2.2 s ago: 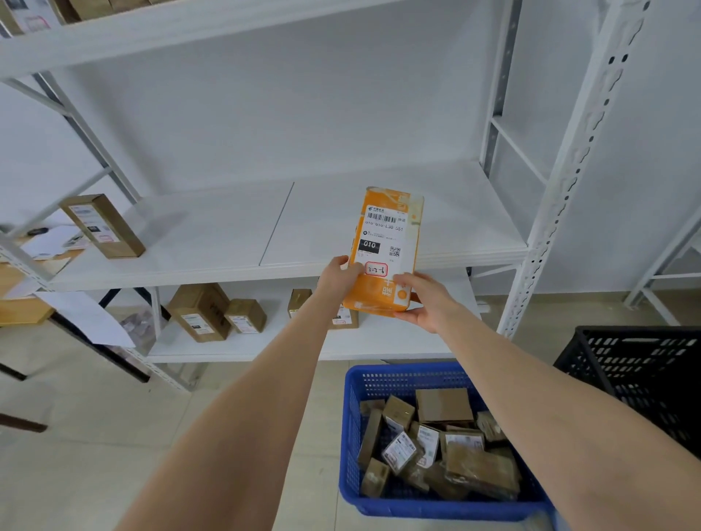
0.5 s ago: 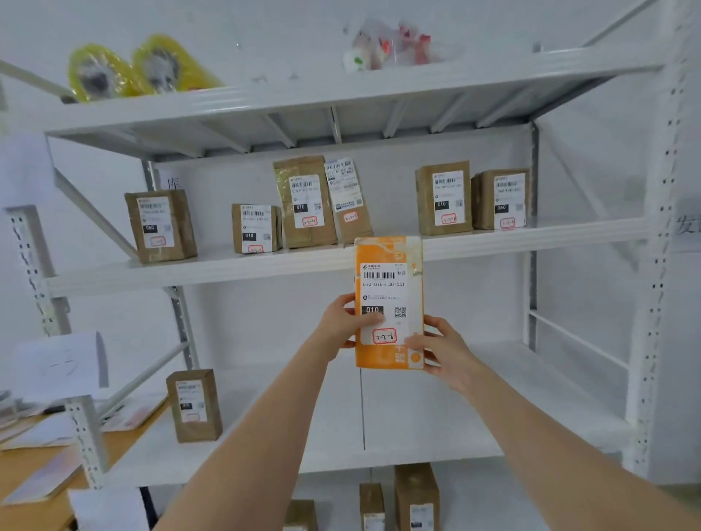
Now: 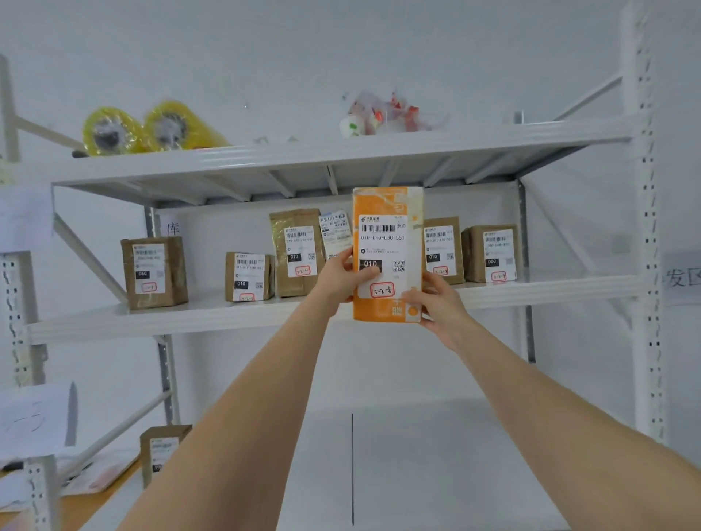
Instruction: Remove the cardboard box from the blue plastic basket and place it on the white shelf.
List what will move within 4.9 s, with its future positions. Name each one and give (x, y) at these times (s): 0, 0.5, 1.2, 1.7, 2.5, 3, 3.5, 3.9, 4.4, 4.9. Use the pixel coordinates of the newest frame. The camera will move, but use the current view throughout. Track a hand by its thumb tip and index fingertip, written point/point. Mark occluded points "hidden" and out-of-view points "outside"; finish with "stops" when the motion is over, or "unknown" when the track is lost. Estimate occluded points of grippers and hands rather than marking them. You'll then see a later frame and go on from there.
orange and white box: (388, 254) (390, 236) (395, 248) (396, 247) (393, 249) (393, 249) (396, 248) (399, 249) hidden hidden
left hand: (380, 269)/(363, 251) (386, 249)/(373, 239) (389, 245)/(374, 241) (387, 216)/(394, 195) (380, 216)/(388, 201) (379, 221)/(388, 203) (381, 236)/(390, 210) (407, 315)/(413, 293) outside/(476, 514) outside
right hand: (400, 297)/(412, 273) (404, 266)/(410, 245) (404, 281)/(426, 251) (394, 272)/(395, 235) (394, 272)/(389, 239) (394, 271)/(389, 240) (406, 272)/(400, 240) (433, 331)/(423, 299) outside/(511, 513) outside

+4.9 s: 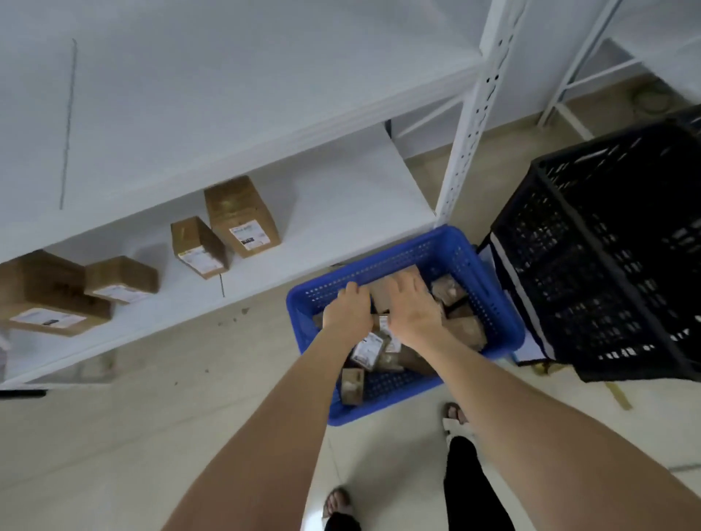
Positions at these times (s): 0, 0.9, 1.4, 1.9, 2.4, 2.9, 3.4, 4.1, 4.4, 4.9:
long taped cardboard box with red sticker: (419, 360) (442, 336) (404, 264) (364, 193) (287, 170) (176, 218) (95, 226) outside hidden hidden
left hand: (364, 310)/(363, 290) (431, 326)/(413, 331) (369, 257)/(362, 274) (301, 217)/(296, 220) (141, 131)/(164, 196) (61, 193)/(68, 202) outside outside unknown
right hand: (393, 311)/(392, 270) (448, 320)/(474, 317) (432, 246)/(443, 256) (402, 186)/(411, 190) (366, 89)/(347, 146) (261, 155)/(276, 186) (219, 277)/(226, 271) (103, 236)/(153, 221) outside unknown

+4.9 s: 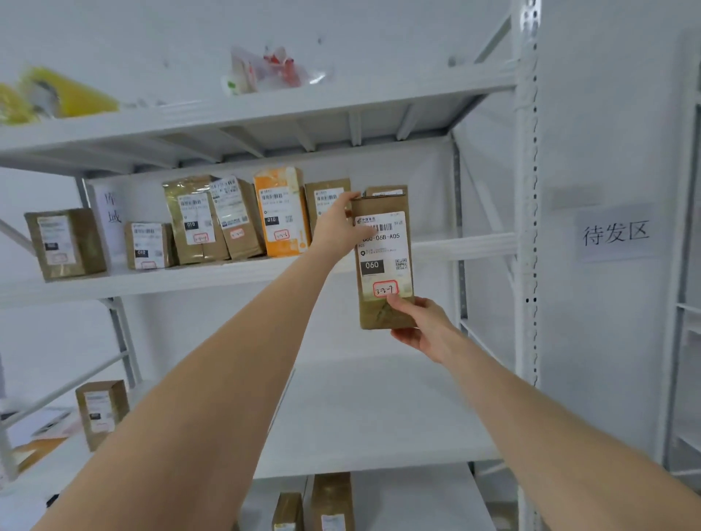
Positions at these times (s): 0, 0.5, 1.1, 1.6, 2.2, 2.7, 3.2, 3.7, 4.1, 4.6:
long taped cardboard box with red sticker: (383, 262) (374, 199) (363, 199) (379, 201) (373, 203) (374, 203) stops
left hand: (373, 230)/(358, 192) (355, 167)/(350, 131) (350, 173)/(344, 145) (366, 177)/(360, 153) (362, 189)/(356, 152) (364, 177)/(368, 155) (366, 175)/(370, 156) (366, 178)/(372, 156) stops
right hand: (385, 296)/(400, 300) (378, 232)/(388, 238) (364, 224)/(374, 228) (385, 223)/(393, 228) (374, 225)/(399, 192) (375, 230)/(373, 200) (377, 230)/(374, 201) (383, 225)/(377, 200) (381, 222)/(379, 198) (381, 228)/(376, 206)

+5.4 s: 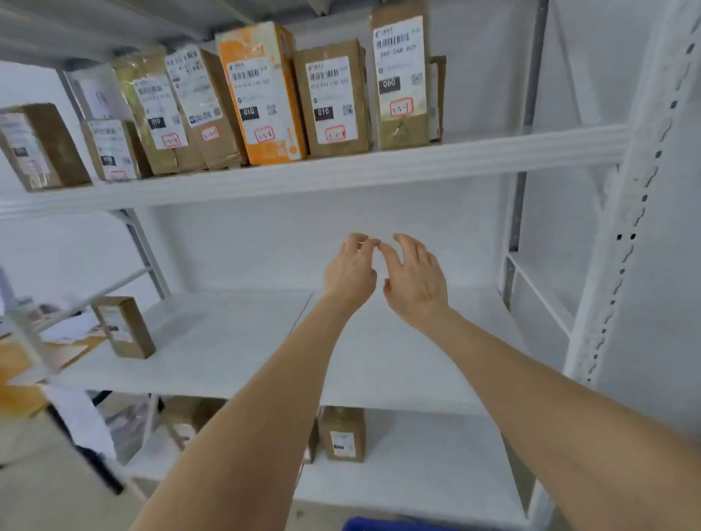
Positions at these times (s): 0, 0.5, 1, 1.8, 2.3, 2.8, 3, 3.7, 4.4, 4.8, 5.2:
flat cardboard box: hidden outside outside outside outside (420, 488) (411, 459) (340, 428) (323, 448) (305, 456) (243, 416)
left hand: (361, 268)/(374, 239) (408, 484)/(414, 460) outside outside outside (380, 471)/(371, 470) (370, 448)/(357, 443) (316, 385)/(312, 372) (300, 400)/(308, 381) (275, 404)/(285, 385) (205, 367)/(220, 350)
right hand: (392, 280)/(384, 244) (460, 503)/(449, 461) outside outside outside (456, 515)/(455, 506) (455, 485)/(452, 470) (362, 489)/(371, 480) (329, 526)/(337, 519) (299, 519)/(316, 517) (228, 469)/(246, 459)

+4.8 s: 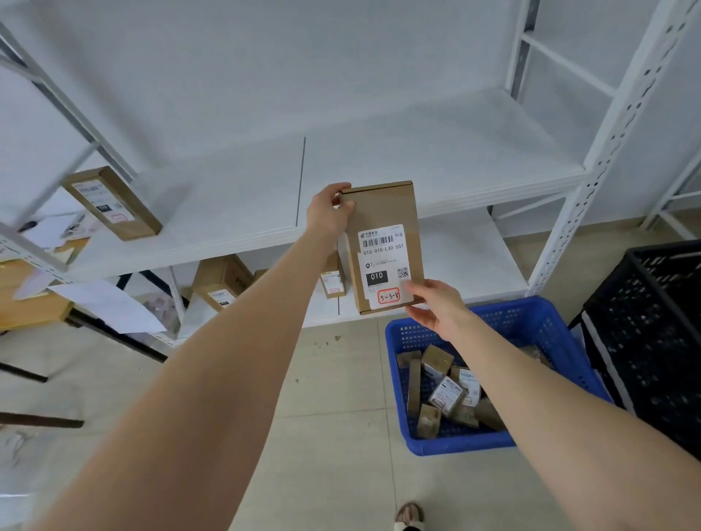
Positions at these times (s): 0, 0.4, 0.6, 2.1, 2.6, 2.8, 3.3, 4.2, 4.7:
flat cardboard box: (383, 247) (314, 229) (274, 215) (380, 150) (407, 145) (399, 149) (405, 158) (403, 153) (400, 143)
left hand: (348, 205)/(351, 187) (263, 185)/(271, 167) (220, 172)/(230, 156) (354, 109)/(348, 93) (385, 115)/(384, 93) (376, 123)/(377, 100) (386, 140)/(381, 113) (379, 142)/(384, 113) (379, 135)/(381, 105)
right hand: (402, 285)/(409, 285) (324, 267)/(333, 260) (281, 251)/(291, 247) (401, 182)/(408, 179) (412, 169)/(427, 156) (408, 169)/(421, 156) (417, 171)/(437, 154) (417, 142)/(402, 108) (414, 132)/(401, 101)

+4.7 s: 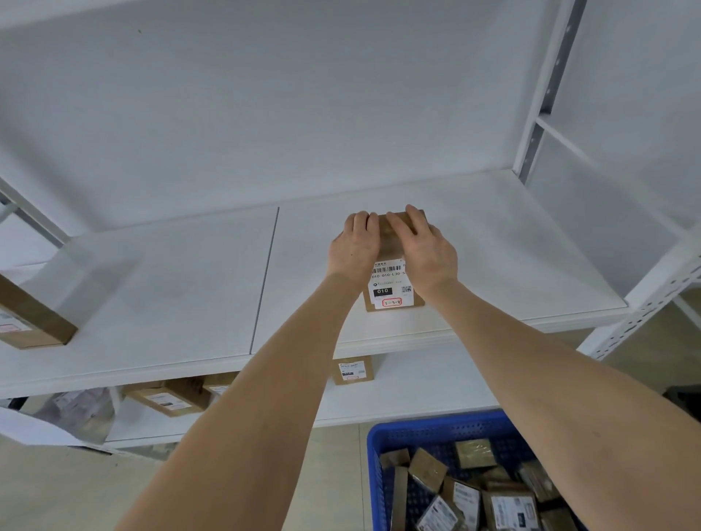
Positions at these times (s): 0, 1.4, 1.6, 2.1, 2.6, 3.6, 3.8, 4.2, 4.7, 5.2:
small cardboard box with green print: (427, 470) (427, 470) (427, 470) (427, 470) (427, 470) (447, 463) (460, 453) (504, 440) (602, 509) outside
left hand: (363, 255)/(368, 216) (353, 293)/(356, 235) (366, 333)/(370, 276) (430, 474)/(437, 417) (453, 498)/(445, 470) (441, 459)/(427, 467) (444, 449)/(432, 458) (483, 455)/(466, 427) (561, 485)/(524, 464) outside/(542, 494)
right hand: (410, 255)/(393, 213) (418, 292)/(401, 233) (430, 331)/(410, 276) (496, 486)/(473, 429) (493, 502)/(484, 459) (460, 464)/(462, 469) (477, 475)/(477, 466) (540, 480)/(527, 444) outside/(637, 507) outside

